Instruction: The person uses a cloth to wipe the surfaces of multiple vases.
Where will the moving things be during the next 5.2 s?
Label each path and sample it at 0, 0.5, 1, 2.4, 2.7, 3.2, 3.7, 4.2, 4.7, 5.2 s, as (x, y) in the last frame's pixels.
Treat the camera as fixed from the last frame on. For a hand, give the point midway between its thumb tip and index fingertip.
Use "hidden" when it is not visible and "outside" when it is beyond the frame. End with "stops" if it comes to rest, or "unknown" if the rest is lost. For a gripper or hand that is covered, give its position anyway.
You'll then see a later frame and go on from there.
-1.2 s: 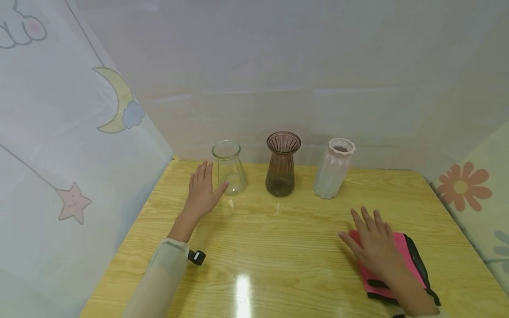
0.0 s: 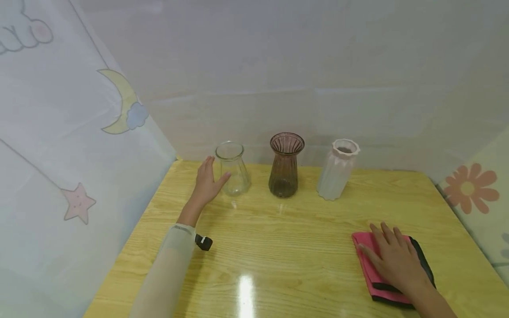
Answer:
clear glass vase: (233, 169) (233, 169) (233, 169) (233, 172) (234, 174) (235, 179) (238, 184) (242, 190) (250, 196) (259, 203)
pink cloth with black edging: (393, 269) (393, 269) (393, 269) (395, 270) (390, 262) (376, 247) (361, 239) (348, 235) (336, 232) (320, 232)
left hand: (226, 164) (226, 160) (229, 155) (233, 157) (233, 160) (235, 165) (238, 170) (242, 175) (250, 181) (261, 187)
right hand: (371, 236) (372, 240) (372, 242) (372, 246) (372, 240) (369, 234) (359, 225) (349, 222) (336, 221) (319, 221)

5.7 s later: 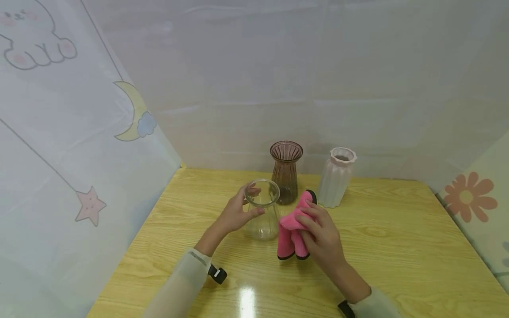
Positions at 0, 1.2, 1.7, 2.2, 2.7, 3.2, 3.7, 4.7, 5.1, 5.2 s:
pink cloth with black edging: (296, 228) (281, 231) (284, 237) (288, 243) (286, 243) (280, 227) (274, 228) (278, 238) (277, 222) (274, 221)
right hand: (302, 224) (285, 224) (283, 229) (284, 234) (284, 234) (284, 223) (276, 223) (280, 231) (285, 216) (281, 215)

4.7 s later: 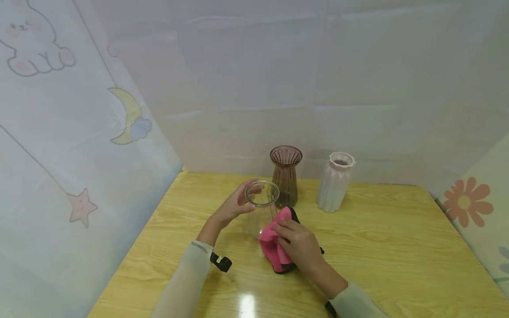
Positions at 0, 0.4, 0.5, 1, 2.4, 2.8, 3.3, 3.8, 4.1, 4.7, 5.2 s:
pink cloth with black edging: (278, 241) (276, 224) (273, 224) (271, 228) (272, 223) (270, 228) (273, 237) (273, 237) (272, 223) (268, 228) (269, 235)
right hand: (280, 234) (284, 219) (280, 218) (276, 223) (282, 216) (276, 221) (275, 232) (278, 229) (283, 215) (273, 222) (272, 231)

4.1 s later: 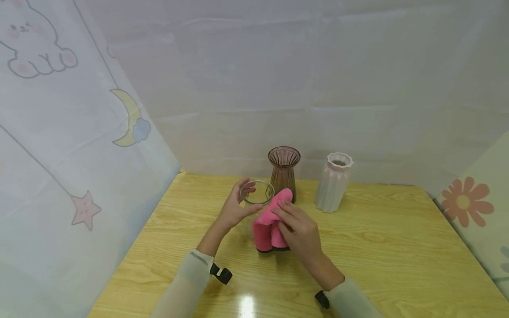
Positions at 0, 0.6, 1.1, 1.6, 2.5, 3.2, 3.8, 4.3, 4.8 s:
pink cloth with black edging: (270, 224) (266, 229) (267, 237) (269, 239) (263, 233) (269, 241) (266, 236) stops
right hand: (281, 216) (272, 224) (270, 233) (275, 231) (267, 225) (270, 237) (275, 224) (269, 220) (268, 226)

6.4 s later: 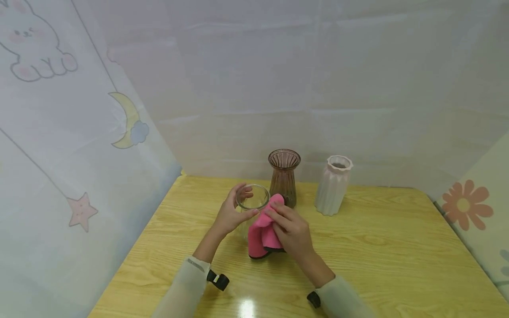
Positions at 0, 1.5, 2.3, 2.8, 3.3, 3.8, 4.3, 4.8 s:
pink cloth with black edging: (266, 230) (270, 247) (265, 231) (264, 235) (268, 245) (269, 247) (266, 228) (263, 230)
right hand: (274, 216) (274, 236) (270, 217) (269, 226) (271, 235) (272, 234) (275, 215) (270, 217)

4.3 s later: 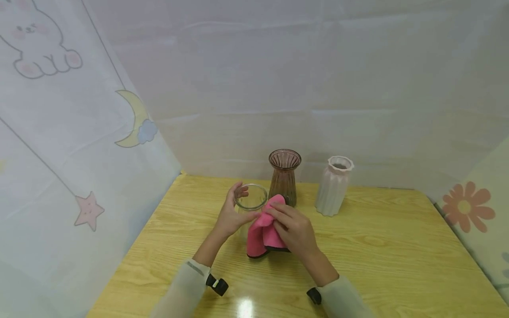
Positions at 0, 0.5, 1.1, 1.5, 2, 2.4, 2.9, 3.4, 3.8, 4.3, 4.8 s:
pink cloth with black edging: (266, 229) (263, 230) (263, 237) (266, 246) (268, 248) (265, 231) (262, 234) (265, 244) (266, 247) (264, 235) (260, 231)
right hand: (275, 216) (270, 218) (269, 227) (270, 236) (274, 233) (273, 217) (268, 221) (270, 232) (268, 237) (273, 223) (268, 219)

